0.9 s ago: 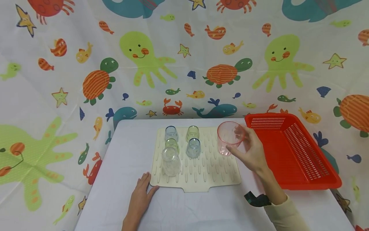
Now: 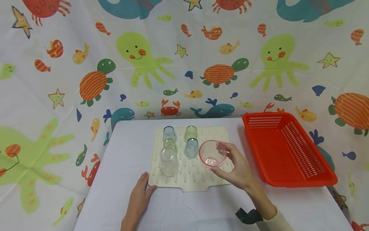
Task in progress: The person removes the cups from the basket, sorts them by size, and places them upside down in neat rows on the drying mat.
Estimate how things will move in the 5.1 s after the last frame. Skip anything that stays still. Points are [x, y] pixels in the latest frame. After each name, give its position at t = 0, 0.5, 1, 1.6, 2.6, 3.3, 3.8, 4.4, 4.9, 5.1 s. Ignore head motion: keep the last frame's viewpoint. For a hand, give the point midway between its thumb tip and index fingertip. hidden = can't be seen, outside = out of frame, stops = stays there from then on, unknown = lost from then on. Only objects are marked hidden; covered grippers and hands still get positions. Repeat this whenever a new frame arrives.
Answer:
tall pink transparent cup: [212, 157] [205, 161] [199, 167] [193, 173] [192, 174] [189, 175] [191, 177] [198, 179] [201, 175] [201, 172]
left hand: [148, 181] [154, 177] [175, 176] [188, 176] [188, 175] [183, 175] [172, 181] [178, 190] [163, 186] [157, 184]
right hand: [211, 157] [204, 162] [198, 168] [192, 174] [193, 180] [190, 184] [204, 178] [211, 172] [210, 167] [208, 163]

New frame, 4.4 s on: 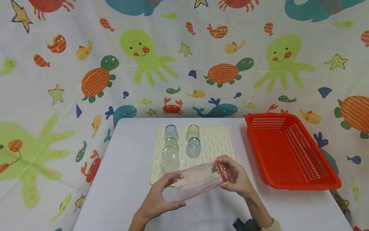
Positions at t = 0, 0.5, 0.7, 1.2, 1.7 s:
tall pink transparent cup: [199, 180] [203, 176] [203, 172] [201, 164] [197, 163]
left hand: [179, 189] [165, 185] [158, 182] [154, 181] [152, 180]
right hand: [213, 173] [212, 168] [210, 164] [200, 157] [193, 157]

